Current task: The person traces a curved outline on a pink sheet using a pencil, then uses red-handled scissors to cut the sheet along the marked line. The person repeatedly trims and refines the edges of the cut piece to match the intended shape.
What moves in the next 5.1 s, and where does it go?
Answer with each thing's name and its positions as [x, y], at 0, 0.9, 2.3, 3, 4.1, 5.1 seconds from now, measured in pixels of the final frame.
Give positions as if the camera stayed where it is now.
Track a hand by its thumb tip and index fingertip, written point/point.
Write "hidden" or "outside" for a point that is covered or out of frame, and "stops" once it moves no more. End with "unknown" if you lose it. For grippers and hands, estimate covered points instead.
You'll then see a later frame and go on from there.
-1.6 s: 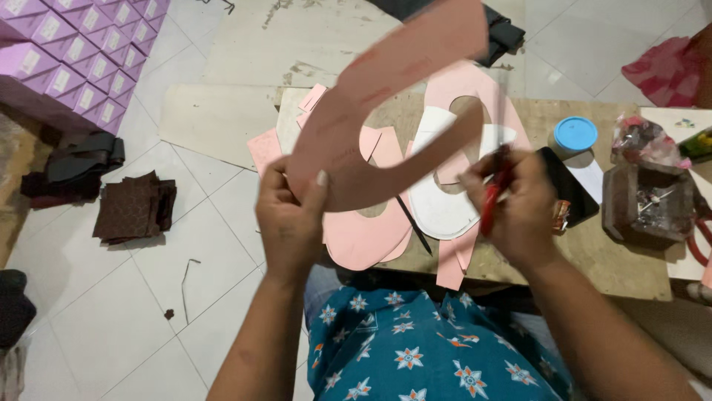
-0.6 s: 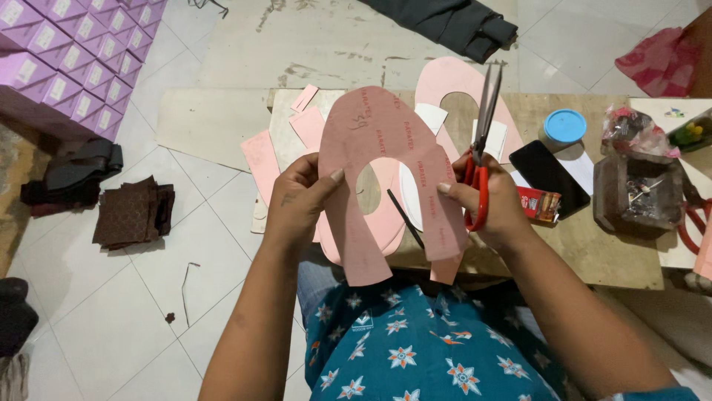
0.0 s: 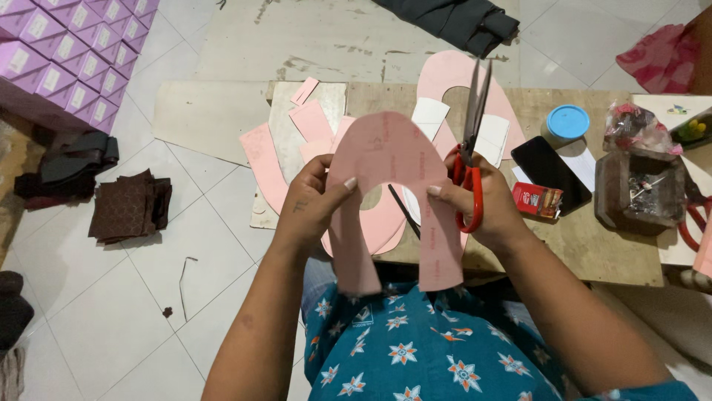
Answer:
pink U-shaped pattern sheet marked 39: [389, 163] [355, 163] [392, 199] [329, 129] [389, 94] [381, 118]
red-handled scissors: [469, 153] [450, 137] [472, 140] [499, 131] [485, 134] [468, 153]
left hand: [353, 178]/[351, 162] [335, 176]/[329, 162] [342, 162]/[358, 161] [302, 129]/[294, 120] [331, 161]/[334, 151] [330, 178]/[335, 172]
right hand: [433, 191]/[444, 171] [422, 162]/[436, 149] [433, 173]/[442, 156] [459, 148]/[488, 129] [445, 158]/[455, 149] [435, 179]/[447, 170]

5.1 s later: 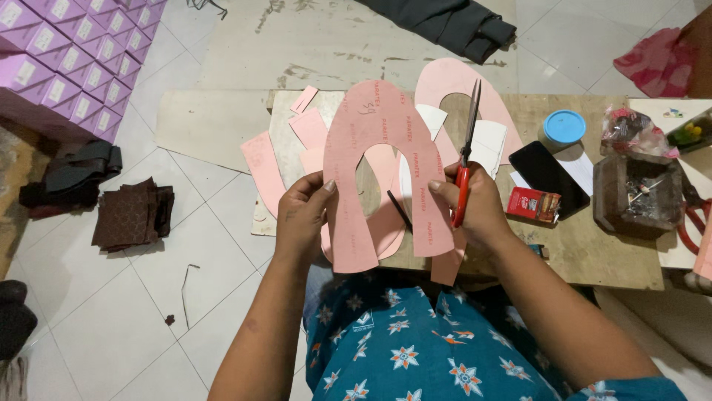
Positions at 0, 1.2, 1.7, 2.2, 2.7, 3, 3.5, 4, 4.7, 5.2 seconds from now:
pink U-shaped pattern sheet marked 39: [379, 125] [301, 146] [301, 147] [301, 151] [343, 167] [353, 182] [364, 193] [363, 191] [320, 179] [336, 174]
red-handled scissors: [466, 158] [424, 201] [425, 203] [424, 206] [432, 213] [433, 225] [440, 247] [444, 246] [471, 245] [444, 232]
left hand: [330, 183]/[335, 178] [322, 182]/[326, 166] [326, 184]/[330, 170] [326, 187]/[329, 172] [356, 209]/[366, 199] [364, 228]/[374, 214] [368, 243]/[378, 217] [373, 239]/[383, 234] [315, 205]/[314, 176] [350, 222]/[344, 192]
right hand: [433, 184]/[445, 175] [421, 238]/[437, 198] [420, 241]/[439, 205] [420, 242]/[438, 204] [427, 255]/[446, 214] [433, 268]/[449, 215] [437, 292]/[444, 248] [439, 283]/[438, 241] [476, 255]/[469, 233] [456, 258]/[444, 243]

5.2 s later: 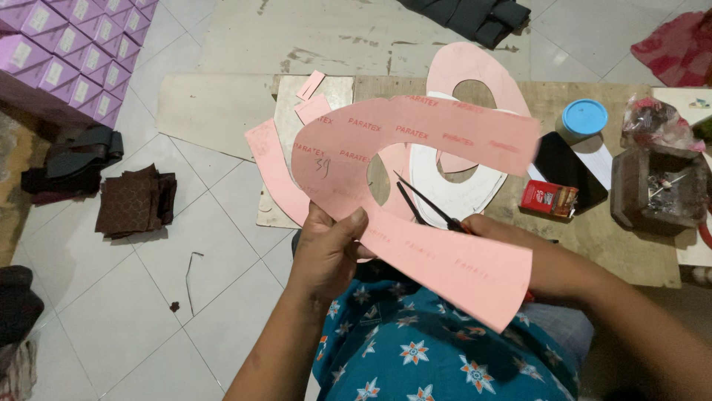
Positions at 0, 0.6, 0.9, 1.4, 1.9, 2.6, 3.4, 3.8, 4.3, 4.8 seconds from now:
pink U-shaped pattern sheet marked 39: [345, 165] [350, 175] [351, 174] [326, 177] [379, 173] [379, 169] [365, 182] [372, 186] stops
red-handled scissors: [455, 225] [418, 234] [418, 233] [471, 194] [418, 199] [455, 175] [444, 243] stops
left hand: [360, 215]/[354, 184] [363, 222]/[369, 202] [368, 226]/[368, 201] [345, 210]/[344, 190] [328, 223]/[358, 181] [346, 224]/[356, 189] [317, 209]/[323, 186] [324, 215]/[330, 191] [321, 214]/[328, 190] [318, 220]/[324, 195]
right hand: [468, 252]/[455, 236] [408, 252]/[403, 238] [410, 259]/[402, 244] [446, 232]/[416, 198] [400, 241]/[417, 215] [433, 213]/[439, 188] [442, 269]/[433, 250] [444, 273]/[442, 261] [438, 276]/[429, 254] [444, 277]/[433, 260]

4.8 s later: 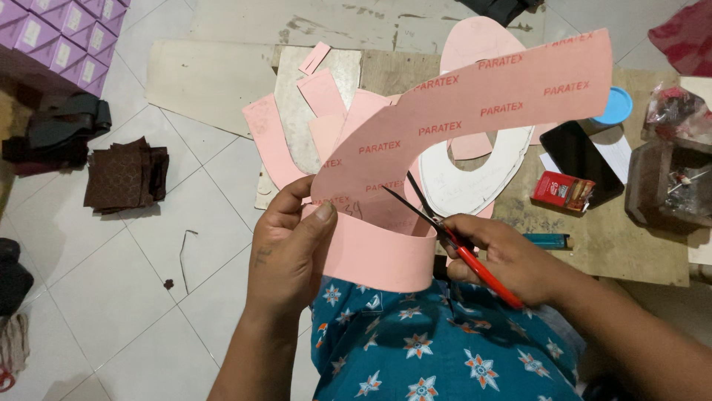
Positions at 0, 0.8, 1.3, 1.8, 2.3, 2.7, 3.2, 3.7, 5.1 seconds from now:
red-handled scissors: [449, 238] [450, 237] [459, 249] [458, 248] [455, 241] [458, 246] stops
right hand: [451, 269]/[440, 251] [451, 269]/[440, 242] [462, 281]/[451, 259] [465, 277]/[462, 264] [464, 269]/[449, 245] [461, 274]/[451, 256] [465, 280]/[444, 248] [467, 272]/[456, 256] [464, 279]/[459, 261]

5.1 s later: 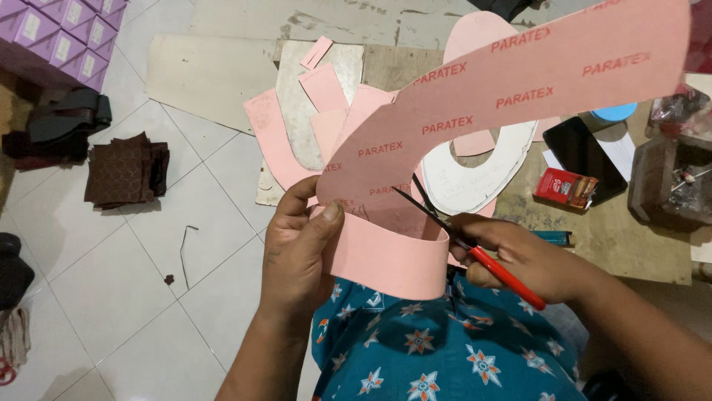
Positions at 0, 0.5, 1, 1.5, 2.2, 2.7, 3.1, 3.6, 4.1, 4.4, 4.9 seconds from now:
pink U-shaped pattern sheet marked 39: [383, 174] [382, 174] [380, 172] [378, 171] [382, 171] [379, 171] [384, 173] [380, 174] [349, 160] [357, 175] [383, 199]
red-handled scissors: [464, 245] [462, 240] [458, 236] [455, 234] [458, 233] [457, 232] [458, 236] [457, 233] [485, 176] [496, 168] [500, 120]
left hand: [332, 208]/[336, 179] [334, 208]/[337, 180] [334, 206]/[337, 179] [334, 205]/[336, 180] [340, 206]/[342, 179] [340, 205]/[340, 180] [343, 208]/[345, 181] [345, 207]/[347, 185] [326, 200]/[323, 179] [310, 196]/[339, 171] [386, 219]/[387, 203]
right hand: [466, 276]/[461, 258] [468, 263]/[464, 262] [458, 264]/[450, 256] [452, 256]/[443, 250] [460, 257]/[448, 247] [454, 256]/[436, 239] [456, 258]/[443, 245] [450, 259]/[433, 236] [472, 218]/[446, 184] [456, 212]/[449, 172] [466, 137]/[467, 130]

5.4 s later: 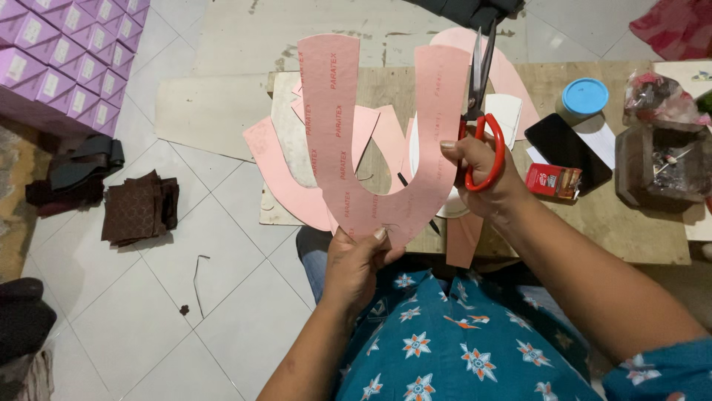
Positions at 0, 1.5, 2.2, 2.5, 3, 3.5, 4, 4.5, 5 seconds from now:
pink U-shaped pattern sheet marked 39: [378, 213] [343, 81] [380, 31] [378, 33] [371, 49] [280, 94] [405, 183] [405, 190] [402, 190]
red-handled scissors: [476, 118] [479, 121] [491, 110] [491, 112] [485, 117] [529, 92] [494, 118] [493, 116] [501, 118]
left hand: [381, 229]/[380, 216] [290, 59]/[299, 64] [324, 102]/[329, 84] [325, 106]/[328, 87] [324, 118]/[326, 102] [268, 108]/[262, 95] [399, 204]/[396, 177] [375, 185]/[377, 171] [372, 188]/[373, 173]
right hand: [451, 143]/[456, 145] [449, 158]/[449, 141] [456, 141]/[465, 123] [453, 143]/[459, 127] [451, 151]/[454, 136] [481, 114]/[495, 107] [453, 155]/[453, 148] [454, 144]/[458, 138] [470, 135]/[467, 134]

